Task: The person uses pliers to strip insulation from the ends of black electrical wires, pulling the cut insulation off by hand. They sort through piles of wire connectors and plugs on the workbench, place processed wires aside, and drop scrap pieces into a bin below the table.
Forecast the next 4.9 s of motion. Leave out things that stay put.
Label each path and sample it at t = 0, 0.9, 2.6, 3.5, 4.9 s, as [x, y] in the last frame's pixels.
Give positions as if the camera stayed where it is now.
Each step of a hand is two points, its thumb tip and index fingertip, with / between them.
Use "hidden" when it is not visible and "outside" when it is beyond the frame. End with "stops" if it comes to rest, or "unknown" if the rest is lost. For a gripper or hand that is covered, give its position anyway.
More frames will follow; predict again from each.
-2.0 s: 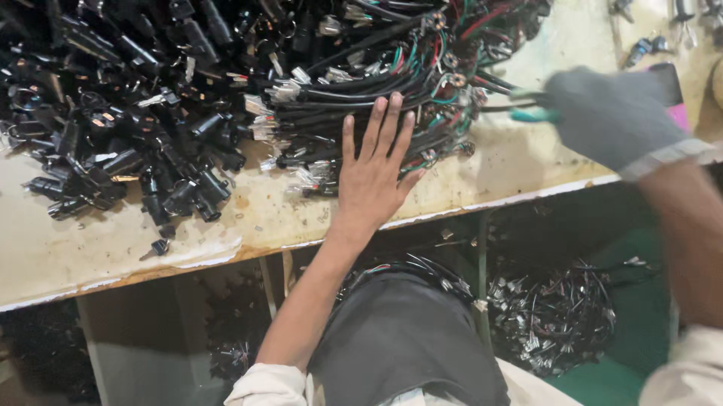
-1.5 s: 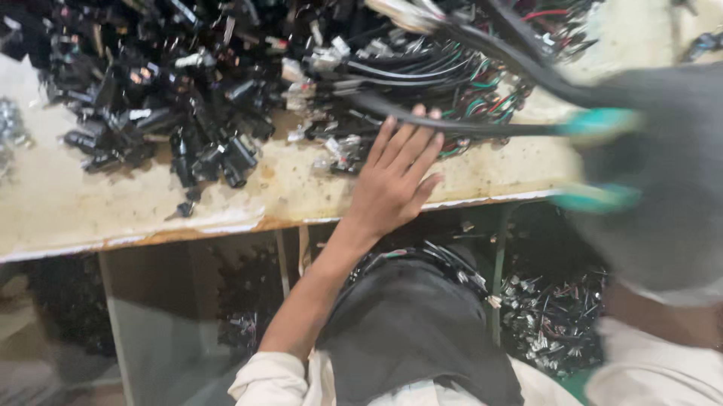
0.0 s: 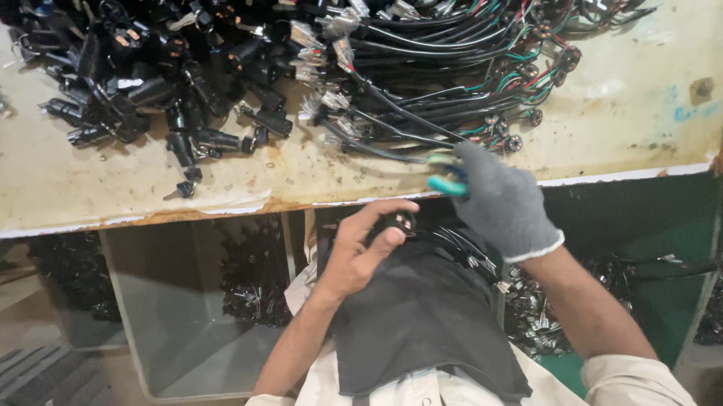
teal-handled pliers: [450, 177] [529, 209] [442, 201] hidden [483, 240]
black cable with connector: [401, 133] [370, 223] hidden hidden hidden
black cable with connector: [401, 108] [401, 108] [401, 108] [401, 108] [349, 196]
black key switch: [395, 222] [393, 246] hidden hidden hidden
black key switch: hidden hidden hidden [349, 188] [402, 236]
left hand: [398, 231]/[407, 208] [414, 252]/[417, 226] [411, 182]/[398, 164] [361, 177]/[367, 162] [424, 241]/[423, 219]
right hand: [445, 180]/[457, 149] [490, 225]/[493, 219] [420, 204]/[424, 194] [683, 92]/[718, 36] [442, 230]/[454, 223]

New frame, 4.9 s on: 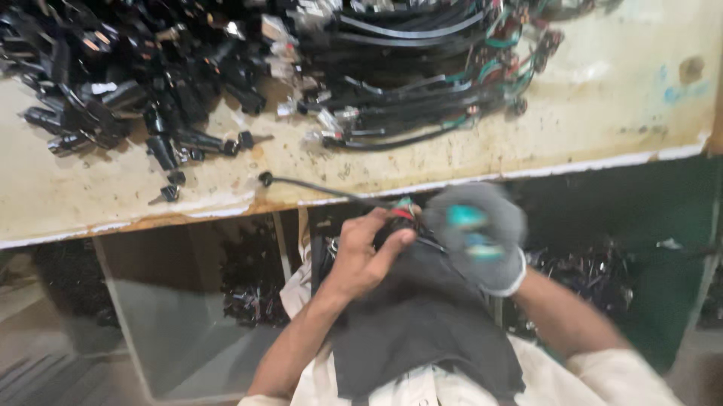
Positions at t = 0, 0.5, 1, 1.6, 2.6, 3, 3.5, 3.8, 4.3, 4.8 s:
teal-handled pliers: [469, 231] [538, 159] [487, 203] [468, 166] [458, 235] [457, 161] [445, 202] [548, 222] [511, 94] [483, 183]
black cable with connector: [333, 192] [385, 200] hidden hidden hidden hidden hidden hidden hidden hidden
black cable with connector: hidden hidden [411, 121] [394, 123] [363, 129] hidden hidden hidden hidden hidden
black cable with connector: hidden hidden hidden hidden hidden [374, 117] [344, 144] [355, 170] [435, 245] hidden
black key switch: hidden hidden hidden [248, 105] [390, 225] hidden hidden hidden hidden hidden
black key switch: hidden hidden hidden hidden hidden [384, 214] [384, 223] [390, 246] hidden hidden
left hand: [413, 235]/[411, 213] [404, 270]/[418, 211] [265, 166]/[259, 134] [247, 130]/[262, 105] [408, 224]/[417, 205] [388, 215]/[404, 200] [398, 223]/[406, 213] [403, 250]/[413, 230] [385, 249]/[391, 212] [254, 96]/[238, 72]
right hand: [427, 222]/[438, 215] [510, 140]/[515, 121] [483, 183]/[490, 165] [460, 175]/[463, 140] [421, 212]/[417, 200] [464, 170]/[466, 139] [429, 208]/[433, 200] [513, 222]/[488, 242] [534, 94]/[517, 68] [486, 169]/[491, 149]

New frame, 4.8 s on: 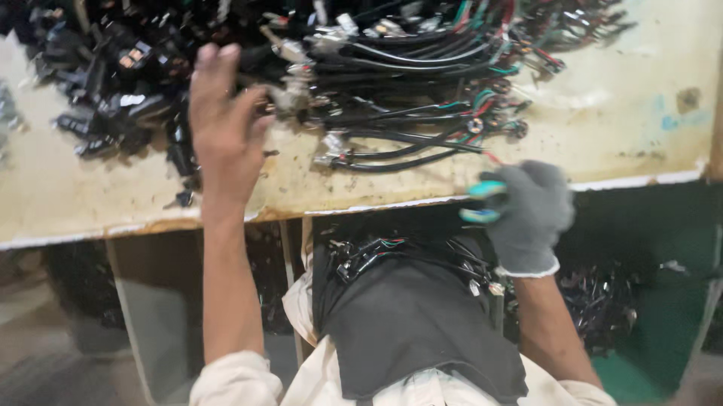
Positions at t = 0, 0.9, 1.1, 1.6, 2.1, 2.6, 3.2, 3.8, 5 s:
teal-handled pliers: [488, 203] [457, 240] [477, 213] [524, 185] [436, 128] [436, 209] [442, 268] [554, 244] [470, 208]
black cable with connector: [416, 138] [383, 154] [384, 161] [378, 177] [447, 259] hidden hidden hidden hidden
black cable with connector: hidden hidden hidden hidden hidden [370, 154] [340, 190] [338, 204] hidden
black key switch: hidden [406, 243] [412, 249] [408, 261] hidden hidden hidden hidden hidden
black key switch: hidden [240, 124] [240, 124] [240, 124] [240, 124] [235, 133] [387, 245] [393, 254] hidden
black key switch: [223, 153] [223, 153] [223, 153] [223, 153] [223, 153] [223, 153] [223, 153] [223, 153] [242, 156]
left hand: [270, 112]/[256, 89] [424, 250]/[419, 216] [428, 253]/[425, 220] [430, 275]/[423, 237] [392, 264]/[398, 229] [256, 145]/[230, 132] [407, 250]/[410, 224] [404, 263]/[418, 244] [246, 174]/[255, 147]
right hand: [491, 190]/[497, 171] [434, 224]/[441, 212] [442, 225]/[451, 218] [493, 204]/[493, 199] [446, 110]/[445, 105] [444, 206]/[445, 190] [427, 259]/[428, 242] [487, 249]/[490, 235] [487, 211]/[470, 175]

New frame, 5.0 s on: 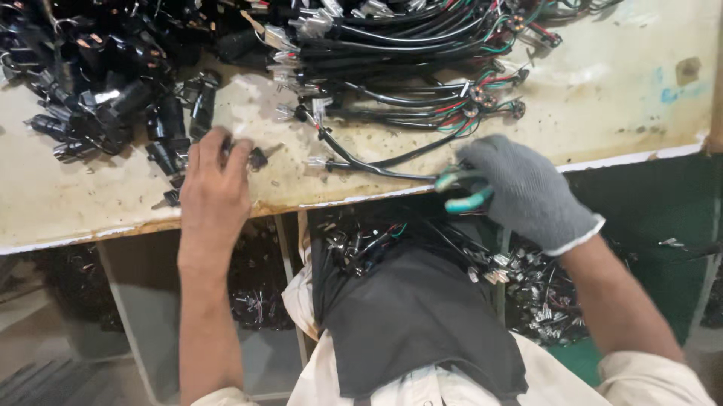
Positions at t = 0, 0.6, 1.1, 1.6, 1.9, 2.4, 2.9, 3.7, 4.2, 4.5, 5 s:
teal-handled pliers: [468, 192] [451, 173] [474, 203] [442, 207] [455, 229] [535, 215] [470, 102] [453, 164] [498, 223] [453, 195] [551, 197]
black cable with connector: [371, 168] [382, 128] [393, 139] [363, 142] [357, 147] [362, 169] [448, 241] hidden hidden hidden hidden
black cable with connector: hidden hidden hidden hidden hidden hidden hidden [379, 125] [371, 163] [345, 154] [374, 179]
black key switch: [229, 149] [324, 218] [372, 237] [376, 233] [381, 239] [386, 256] hidden hidden hidden hidden hidden
black key switch: hidden hidden hidden hidden hidden hidden hidden [212, 95] [390, 236] [393, 235] [418, 252]
left hand: [236, 169]/[243, 139] [324, 233]/[329, 197] [398, 252]/[408, 221] [396, 239]/[392, 211] [402, 246]/[404, 222] [406, 272]/[404, 242] [385, 269]/[408, 224] [216, 92]/[193, 85] [406, 249]/[402, 219] [409, 242]/[404, 208] [435, 265]/[435, 208]
right hand: [486, 194]/[467, 158] [466, 186]/[461, 151] [431, 198]/[439, 187] [407, 225]/[410, 204] [415, 227]/[419, 216] [497, 227]/[496, 229] [479, 102]/[467, 73] [453, 171]/[463, 152] [437, 220]/[444, 215] [419, 221]/[431, 216] [505, 203]/[506, 203]

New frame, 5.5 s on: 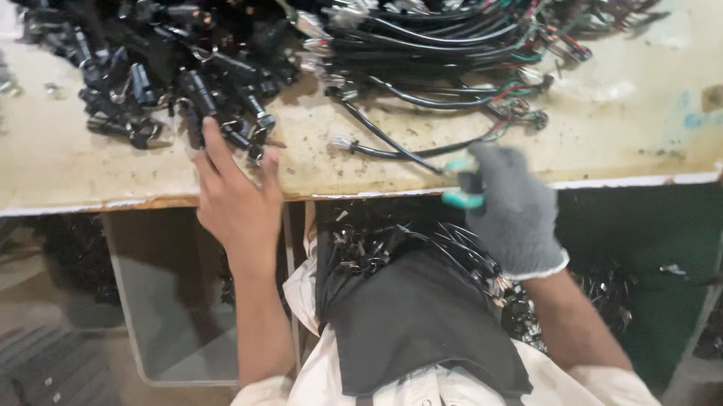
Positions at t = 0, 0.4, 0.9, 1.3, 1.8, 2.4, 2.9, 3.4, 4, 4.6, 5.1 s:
teal-handled pliers: [468, 184] [483, 196] [518, 173] [472, 236] [551, 217] [534, 174] [456, 186] [504, 171] [492, 126] [500, 124] [542, 155]
black cable with connector: [386, 138] [418, 128] [417, 128] [353, 148] [350, 185] [385, 186] hidden hidden hidden hidden hidden
black key switch: [239, 138] [229, 152] [387, 230] [394, 229] [404, 255] hidden hidden hidden hidden hidden hidden
black key switch: hidden hidden hidden hidden hidden hidden [250, 130] [333, 204] hidden hidden hidden
black key switch: hidden hidden hidden hidden hidden hidden hidden hidden [249, 130] [96, 165] [349, 188]
left hand: [280, 155]/[225, 125] [241, 162]/[218, 129] [398, 239]/[414, 214] [413, 235]/[413, 206] [419, 269]/[415, 224] [412, 263]/[436, 216] [251, 139]/[234, 118] [325, 210]/[340, 179] [255, 123]/[244, 112] [117, 149]/[54, 137] [375, 186]/[352, 152]
right hand: [472, 181]/[471, 145] [478, 181]/[490, 167] [484, 175]/[477, 174] [450, 227]/[457, 222] [519, 229]/[511, 229] [474, 178]/[479, 156] [472, 182]/[466, 154] [526, 161]/[520, 129] [500, 126]/[497, 101] [498, 119]/[509, 106] [523, 136]/[536, 121]

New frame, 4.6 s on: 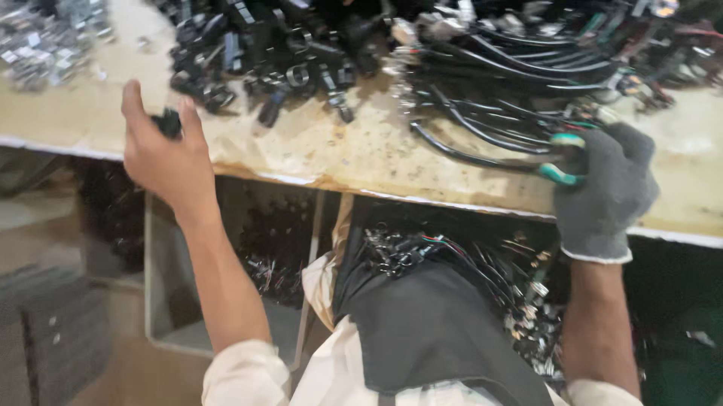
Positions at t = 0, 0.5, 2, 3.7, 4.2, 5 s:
teal-handled pliers: [567, 159] [609, 198] [527, 206] [513, 188] [512, 202] [460, 298]
black cable with connector: hidden hidden hidden [493, 99] [482, 120] [411, 162]
black key switch: [168, 123] [402, 193] [414, 209] hidden hidden hidden
left hand: [189, 112]/[139, 89] [427, 195]/[411, 158] [431, 221]/[431, 186] unknown
right hand: [565, 154]/[583, 143] [591, 176]/[612, 163] [532, 208]/[544, 190] [502, 188]/[522, 168] [515, 196]/[531, 187] [468, 258]/[469, 253]

